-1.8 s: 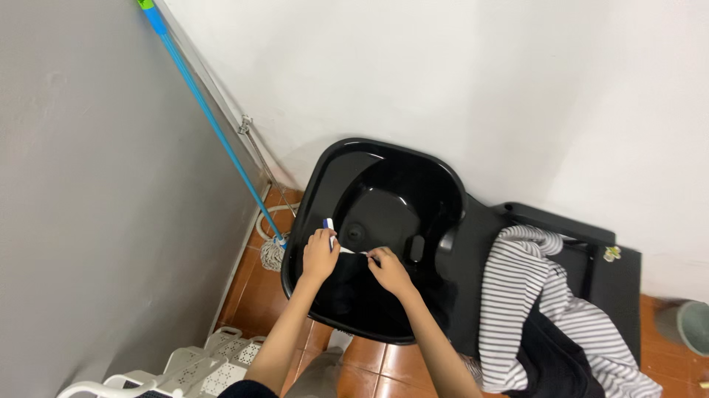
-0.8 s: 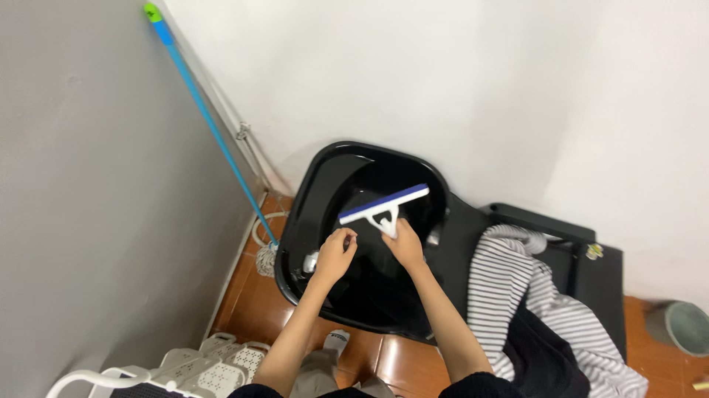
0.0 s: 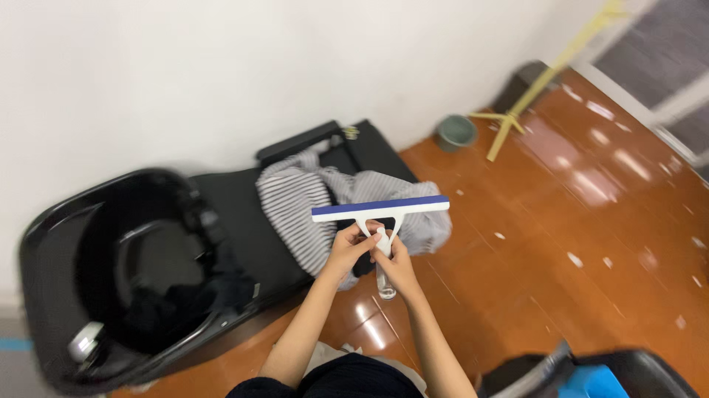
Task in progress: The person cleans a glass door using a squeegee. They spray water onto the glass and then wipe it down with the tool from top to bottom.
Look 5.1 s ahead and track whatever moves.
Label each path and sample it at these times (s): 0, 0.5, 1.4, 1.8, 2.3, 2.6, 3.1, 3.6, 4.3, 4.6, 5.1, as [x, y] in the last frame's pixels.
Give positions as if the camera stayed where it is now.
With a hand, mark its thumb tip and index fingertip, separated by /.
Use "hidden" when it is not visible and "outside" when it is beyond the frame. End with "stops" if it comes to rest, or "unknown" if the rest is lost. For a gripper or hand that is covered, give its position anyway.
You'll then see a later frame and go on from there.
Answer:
white and blue squeegee with spray bottle handle: [382, 233] [473, 300] [576, 271] [680, 238] outside outside outside outside outside outside outside
left hand: [377, 238]/[380, 230] [472, 301]/[473, 296] [515, 228]/[521, 236] [582, 192]/[587, 196] [650, 154]/[653, 160] [674, 123]/[677, 127] outside outside outside outside outside
right hand: [372, 247]/[372, 236] [457, 307]/[461, 294] [559, 265]/[556, 268] [662, 233]/[658, 235] outside outside outside outside outside outside outside

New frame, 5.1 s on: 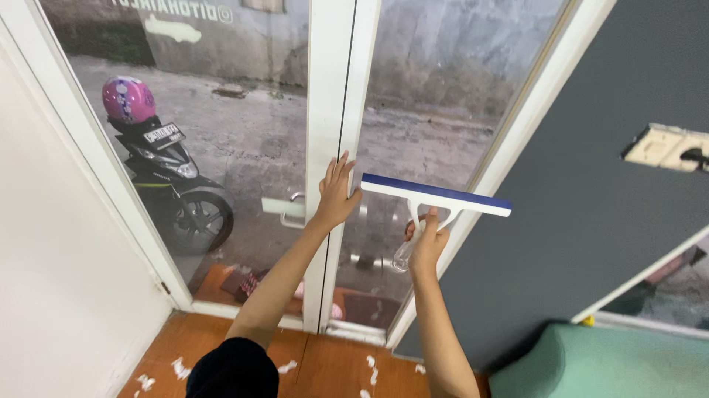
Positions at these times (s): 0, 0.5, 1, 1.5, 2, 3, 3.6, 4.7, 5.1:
white and blue squeegee with spray bottle handle: [430, 220] [414, 187] [468, 224] [449, 242] [450, 266] [458, 167] [436, 83] [430, 66] [407, 150]
left hand: [359, 193]/[353, 163] [349, 185]/[333, 147] [351, 188]/[333, 149] [357, 212]/[341, 185] [364, 233]/[357, 211] [365, 136]/[363, 97] [361, 140]/[359, 103] [363, 140]/[356, 107] [370, 137]/[358, 105]
right hand: [435, 209]/[419, 224] [415, 179]/[401, 193] [471, 214]/[457, 220] [451, 233]/[436, 241] [448, 261]/[437, 272] [445, 170]/[453, 170] [420, 77]/[427, 90] [411, 60]/[422, 75] [392, 145]/[408, 152]

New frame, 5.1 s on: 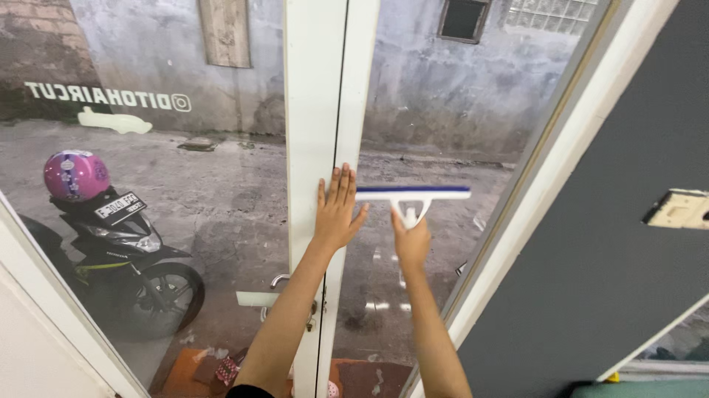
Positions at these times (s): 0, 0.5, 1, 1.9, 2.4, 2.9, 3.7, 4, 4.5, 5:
white and blue squeegee with spray bottle handle: [411, 213] [405, 230] [442, 143] [437, 234] [461, 204] [513, 158] [421, 200] [424, 209] [418, 225] [398, 242]
left hand: [368, 203]/[351, 169] [367, 204]/[349, 170] [364, 212]/[340, 179] [375, 253]/[349, 228] [379, 235]/[357, 206] [372, 202]/[355, 168] [362, 214]/[354, 177] [359, 224]/[354, 186] [358, 250]/[355, 213] [357, 257]/[356, 220]
right hand: [394, 209]/[411, 213] [389, 229]/[408, 234] [421, 158]/[453, 155] [424, 234]/[443, 230] [445, 200]/[438, 219] [526, 140]/[502, 147] [407, 199]/[422, 199] [407, 211]/[420, 216] [400, 227]/[414, 231] [389, 251]/[410, 249]

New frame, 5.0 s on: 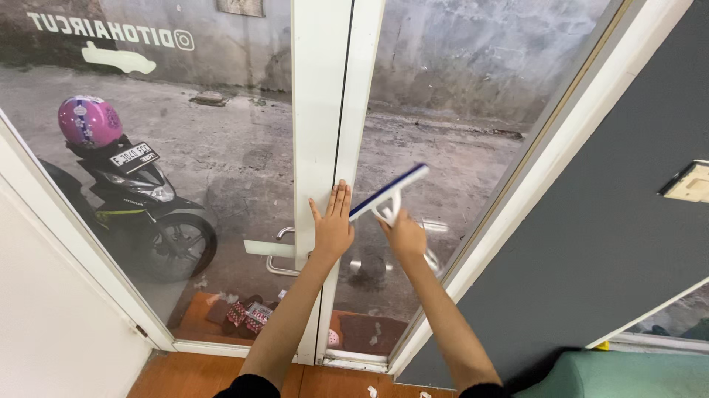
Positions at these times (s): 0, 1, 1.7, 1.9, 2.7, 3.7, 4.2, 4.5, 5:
white and blue squeegee with spray bottle handle: [389, 210] [467, 197] [425, 240] [438, 228] [418, 209] [411, 195] [390, 246] [389, 249] [385, 232]
left hand: [347, 223]/[347, 186] [357, 227]/[333, 198] [352, 233]/[333, 201] [352, 233]/[334, 200] [344, 234]/[342, 199] [337, 242]/[343, 206] stops
right hand: [379, 218]/[400, 218] [447, 205]/[476, 203] [412, 239]/[423, 241] [420, 223]/[419, 236] [407, 204]/[401, 216] [395, 193]/[404, 198] [378, 241]/[391, 247] [377, 250]/[394, 257] [378, 240]/[398, 236]

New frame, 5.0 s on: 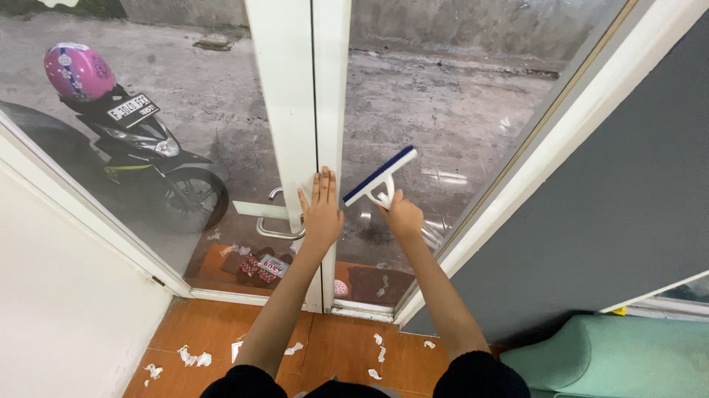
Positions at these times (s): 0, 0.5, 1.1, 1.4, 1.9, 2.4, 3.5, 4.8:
white and blue squeegee with spray bottle handle: [383, 196] [433, 210] [418, 225] [417, 237] [438, 204] [419, 227] [385, 241] [420, 216]
left hand: [335, 211]/[330, 171] [346, 217]/[328, 185] [347, 231]/[328, 202] [348, 236]/[332, 203] [343, 241]/[333, 204] [337, 242]/[334, 207] [341, 239]/[330, 208] [336, 240]/[327, 209]
right hand: [376, 204]/[397, 200] [420, 217]/[448, 210] [407, 227]/[436, 223] [404, 239]/[412, 247] [421, 199]/[425, 208] [405, 220]/[409, 223] [374, 243]/[391, 247] [407, 215]/[420, 217]

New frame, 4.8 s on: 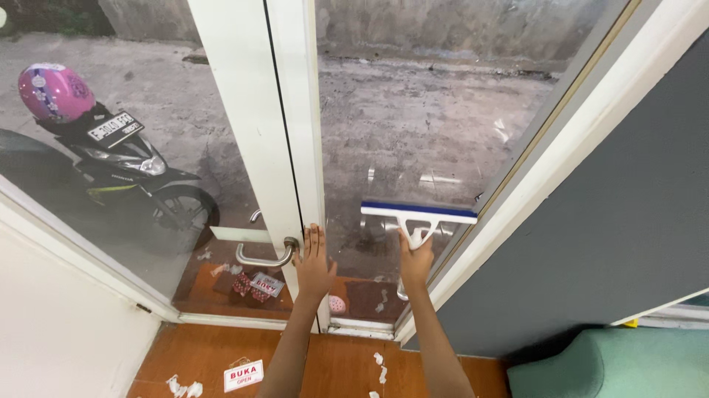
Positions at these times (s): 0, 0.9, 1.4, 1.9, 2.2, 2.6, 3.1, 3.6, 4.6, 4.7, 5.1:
white and blue squeegee with spray bottle handle: [417, 232] [385, 224] [399, 217] [471, 50] [479, 15] [480, 36] [462, 84] [446, 140] [399, 269] stops
left hand: [329, 260]/[319, 228] [327, 262]/[316, 231] [322, 246]/[311, 214] [316, 143]/[305, 96] [314, 136]/[306, 91] [323, 129]/[308, 88] [328, 131]/[305, 93] [326, 184]/[306, 159] [341, 273]/[325, 258] [340, 276]/[326, 261] [337, 273]/[327, 256]
right hand: [402, 231]/[416, 233] [373, 228]/[388, 231] [386, 226]/[406, 227] [444, 54]/[465, 60] [448, 17]/[477, 29] [450, 29]/[472, 45] [436, 81]/[451, 93] [423, 137]/[440, 139] [388, 269]/[396, 267] [388, 266]/[396, 266] [388, 274]/[394, 279]

